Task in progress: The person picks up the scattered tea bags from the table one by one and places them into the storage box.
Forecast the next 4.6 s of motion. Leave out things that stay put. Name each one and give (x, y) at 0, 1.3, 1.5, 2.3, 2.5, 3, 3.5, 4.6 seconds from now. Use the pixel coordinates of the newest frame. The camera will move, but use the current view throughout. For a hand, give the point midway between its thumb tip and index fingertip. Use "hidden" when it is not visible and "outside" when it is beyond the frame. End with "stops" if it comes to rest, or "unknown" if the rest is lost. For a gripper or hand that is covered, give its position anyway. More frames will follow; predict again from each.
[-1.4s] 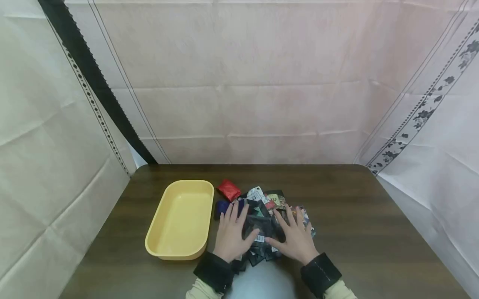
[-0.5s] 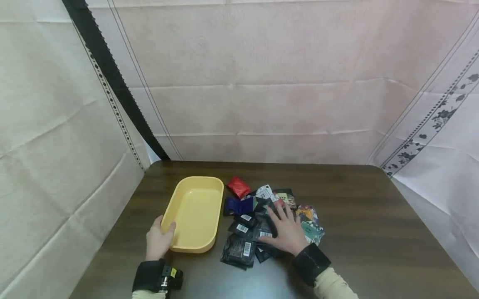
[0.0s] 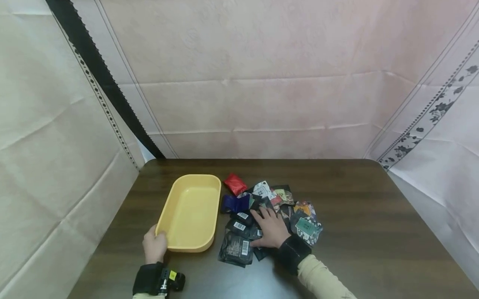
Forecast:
black tea bag with barcode: (265, 208) (186, 214) (177, 216) (187, 230) stops
dark blue tea packet: (235, 203) (235, 203) (235, 203) (235, 203) (223, 201) (229, 200) (204, 194) (190, 207)
right hand: (248, 226) (181, 211) (165, 219) (223, 199) (219, 203) (227, 199) (203, 191) (208, 183)

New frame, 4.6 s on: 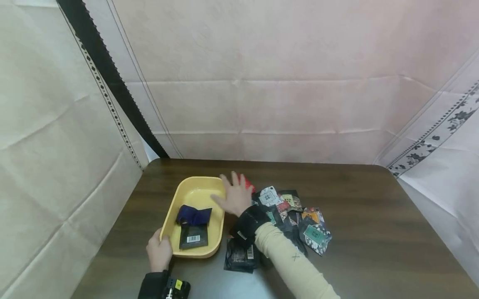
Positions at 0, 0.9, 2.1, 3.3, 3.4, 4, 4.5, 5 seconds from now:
shiny red tea packet: (247, 186) (234, 187) (187, 213) (207, 227) stops
dark floral tea bag with green label: (251, 208) (251, 208) (251, 208) (244, 209) (244, 209) (244, 204) (207, 200) (208, 200)
right hand: (214, 186) (232, 190) (182, 219) (236, 212) (236, 212) (238, 207) (188, 209) (195, 216)

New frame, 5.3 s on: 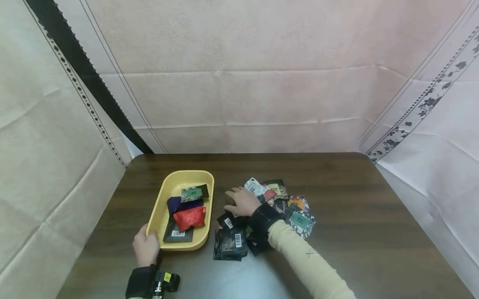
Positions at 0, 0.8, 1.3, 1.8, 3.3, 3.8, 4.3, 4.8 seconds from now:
black tea bag with barcode: (242, 209) (237, 207) (225, 197) (172, 207) (167, 235) stops
black tea bag with barcode: (227, 222) (227, 222) (227, 222) (227, 222) (225, 221) (229, 216) (210, 207) (186, 206)
right hand: (222, 202) (229, 213) (219, 200) (169, 215) (218, 223) (226, 212) (199, 205) (165, 227)

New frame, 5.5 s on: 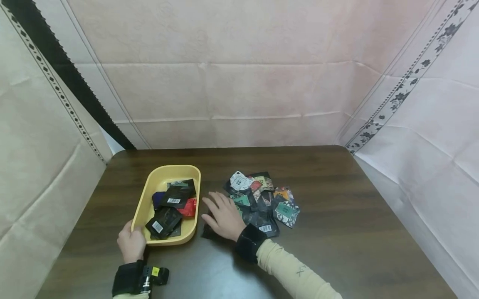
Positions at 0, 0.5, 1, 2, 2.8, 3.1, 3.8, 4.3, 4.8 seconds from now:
black tea bag with barcode and text: (215, 224) (213, 222) (221, 211) (167, 218) (173, 221) stops
tea bag with coral red label: hidden hidden (216, 226) (216, 226) (209, 235) (210, 231) (196, 212) (177, 217) (161, 221)
right hand: (200, 208) (205, 225) (212, 211) (162, 219) (201, 238) (208, 235) (194, 213) (148, 212) (166, 214)

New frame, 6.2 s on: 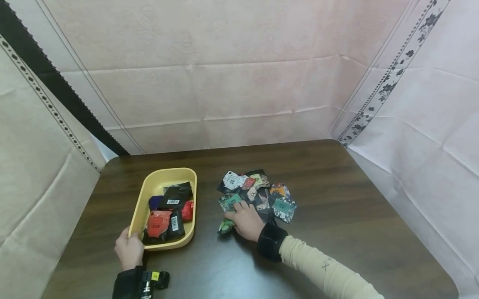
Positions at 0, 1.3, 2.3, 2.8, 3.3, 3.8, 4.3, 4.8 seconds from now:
yellow-green floral tea bag: (227, 226) (149, 228) stops
black tea bag with barcode and text: hidden (243, 215) (241, 225) (222, 206) (175, 199) (170, 215) stops
floral tea bag with teal label: (231, 202) (231, 202) (231, 202) (231, 202) (231, 202) (231, 202) (231, 202) (219, 204)
right hand: (227, 221) (186, 210) (230, 219) (217, 207) (157, 214) (175, 198) (214, 209) (217, 210)

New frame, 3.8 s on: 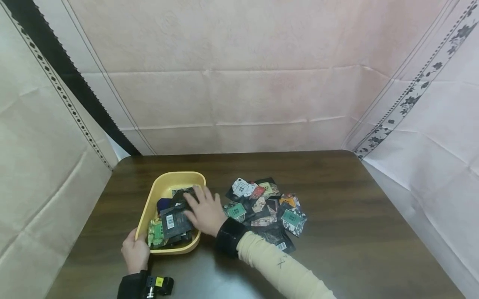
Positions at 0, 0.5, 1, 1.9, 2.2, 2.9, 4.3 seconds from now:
floral tea bag with teal label: (236, 212) (236, 212) (227, 214) (186, 207) (163, 234) stops
black tea bag with white floral label: (241, 189) (241, 189) (241, 189) (241, 189) (241, 189) (235, 194) (181, 195)
right hand: (183, 203) (221, 216) (224, 217) (176, 210) (154, 229) (220, 193) (179, 196)

